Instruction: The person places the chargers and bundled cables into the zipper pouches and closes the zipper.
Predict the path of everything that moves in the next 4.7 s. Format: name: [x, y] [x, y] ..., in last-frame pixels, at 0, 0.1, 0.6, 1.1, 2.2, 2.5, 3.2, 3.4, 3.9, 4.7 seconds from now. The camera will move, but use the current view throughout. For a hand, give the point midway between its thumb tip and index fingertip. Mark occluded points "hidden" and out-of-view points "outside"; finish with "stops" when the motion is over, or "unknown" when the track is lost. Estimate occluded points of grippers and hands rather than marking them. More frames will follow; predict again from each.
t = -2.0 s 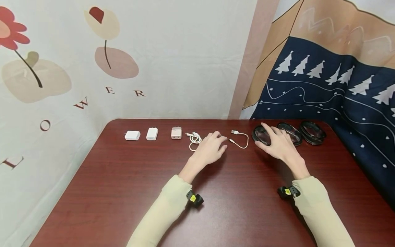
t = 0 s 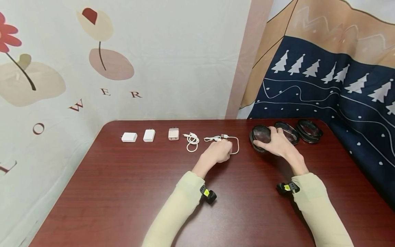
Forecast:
short white USB cable: [235, 143] [235, 143] [234, 140] [234, 138] [237, 130] [234, 127] [234, 129] [234, 131] [235, 137] [235, 142]
black zipper pouch with clear window: [261, 138] [261, 137] [262, 134] [258, 135] [247, 136] [245, 136] [245, 135] [245, 134] [244, 136] [240, 138]
left hand: [223, 155] [224, 153] [225, 144] [222, 139] [223, 133] [222, 130] [222, 129] [223, 129] [226, 130] [227, 134]
right hand: [258, 134] [258, 133] [260, 129] [257, 126] [245, 129] [244, 128] [245, 126] [245, 126] [241, 128] [236, 131]

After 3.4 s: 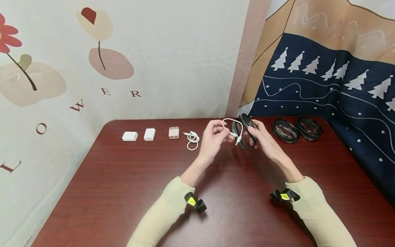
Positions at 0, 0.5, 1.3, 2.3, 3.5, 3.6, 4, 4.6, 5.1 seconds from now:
short white USB cable: [233, 129] [235, 135] [235, 140] stops
black zipper pouch with clear window: [244, 132] [243, 134] [240, 136] stops
left hand: [223, 128] [226, 128] [227, 132] [222, 128] [180, 125] [178, 125] [172, 130] [169, 133] [174, 131]
right hand: [245, 124] [241, 126] [236, 129] stops

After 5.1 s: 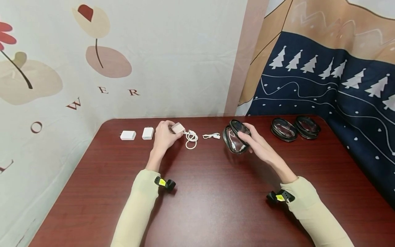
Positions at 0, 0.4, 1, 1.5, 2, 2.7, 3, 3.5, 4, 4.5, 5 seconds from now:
short white USB cable: [233, 141] [233, 141] [232, 142] [231, 144] [230, 151] hidden hidden hidden [225, 140] [227, 139] [228, 136]
black zipper pouch with clear window: [236, 137] [236, 137] [236, 137] [235, 139] [232, 142] [229, 144] [228, 142] [231, 138] stops
pale pink charger: [178, 128] [185, 126] [203, 129] [215, 135] [222, 140] [226, 146] [226, 144] [228, 141] [229, 142] [231, 143] [232, 142]
left hand: [172, 130] [180, 128] [198, 130] [210, 137] [217, 142] [222, 145] [223, 144] [224, 140] [215, 129] [215, 130] [218, 135]
right hand: [235, 129] [235, 129] [235, 129] [233, 130] [229, 133] [225, 135] [226, 133] [230, 130] [230, 130] [228, 133] [225, 136]

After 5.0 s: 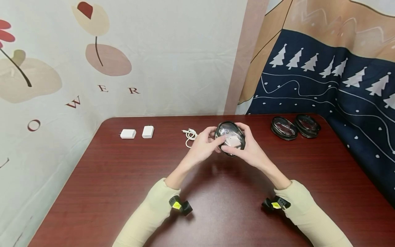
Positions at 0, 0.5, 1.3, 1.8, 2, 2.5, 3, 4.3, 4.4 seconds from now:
black zipper pouch with clear window: [230, 138] [231, 141] [227, 144] [226, 146] [226, 147] [225, 150] [226, 149] [225, 142] [226, 142]
pale pink charger: [232, 141] [231, 143] [228, 147] [225, 148] hidden hidden hidden hidden hidden
left hand: [218, 134] [217, 134] [212, 127] [215, 134] [216, 138] [216, 146] [213, 141] [201, 132] [199, 132]
right hand: [225, 135] [225, 138] [221, 143] [219, 146] [219, 146] [219, 151] [219, 150] [221, 143] [222, 142]

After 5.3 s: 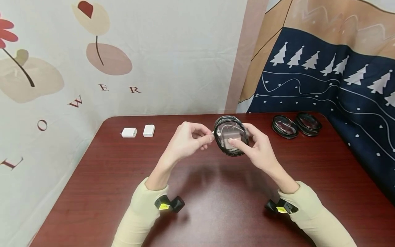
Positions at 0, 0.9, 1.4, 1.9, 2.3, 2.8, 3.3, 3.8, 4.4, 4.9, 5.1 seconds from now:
short white USB cable: [229, 131] [232, 137] [232, 141] hidden hidden hidden hidden hidden hidden hidden hidden
black zipper pouch with clear window: [231, 136] [234, 142] [235, 144] [239, 135] [238, 134] [237, 135] [242, 129] [246, 128] [245, 127] [248, 122] [250, 124]
pale pink charger: [231, 140] [234, 145] [235, 147] [237, 135] [236, 135] [233, 135] [239, 129] [243, 129] [243, 128] [246, 124] [249, 126]
left hand: [207, 140] [214, 136] [214, 138] [215, 145] [221, 151] [231, 154] [236, 147] [229, 132] [234, 132] [237, 129] [240, 133]
right hand: [228, 134] [227, 139] [228, 142] [235, 132] [233, 132] [231, 132] [237, 125] [240, 123] [241, 126] [247, 122] [251, 124]

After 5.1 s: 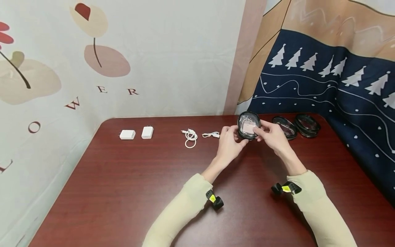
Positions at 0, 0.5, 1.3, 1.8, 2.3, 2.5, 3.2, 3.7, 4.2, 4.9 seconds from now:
black zipper pouch with clear window: [249, 126] [254, 129] stops
pale pink charger: [248, 128] [255, 130] stops
small bundled white cable: [211, 135] [211, 135] [211, 135] [211, 135] [211, 135] [211, 136] [212, 142] [213, 144] [213, 144] [216, 136]
black zipper pouch with clear window: [285, 128] [285, 128] [285, 128] [285, 128] [285, 128] [282, 128] [283, 130] [283, 131] [283, 126] [271, 126]
left hand: [239, 134] [249, 140] [250, 143] [240, 140] [221, 138] [214, 137] [204, 141] [204, 146] [205, 147] [210, 139]
right hand: [249, 125] [258, 127] [261, 129] [268, 123] [269, 126] [269, 126] [271, 132] [279, 130] [280, 122] [270, 118]

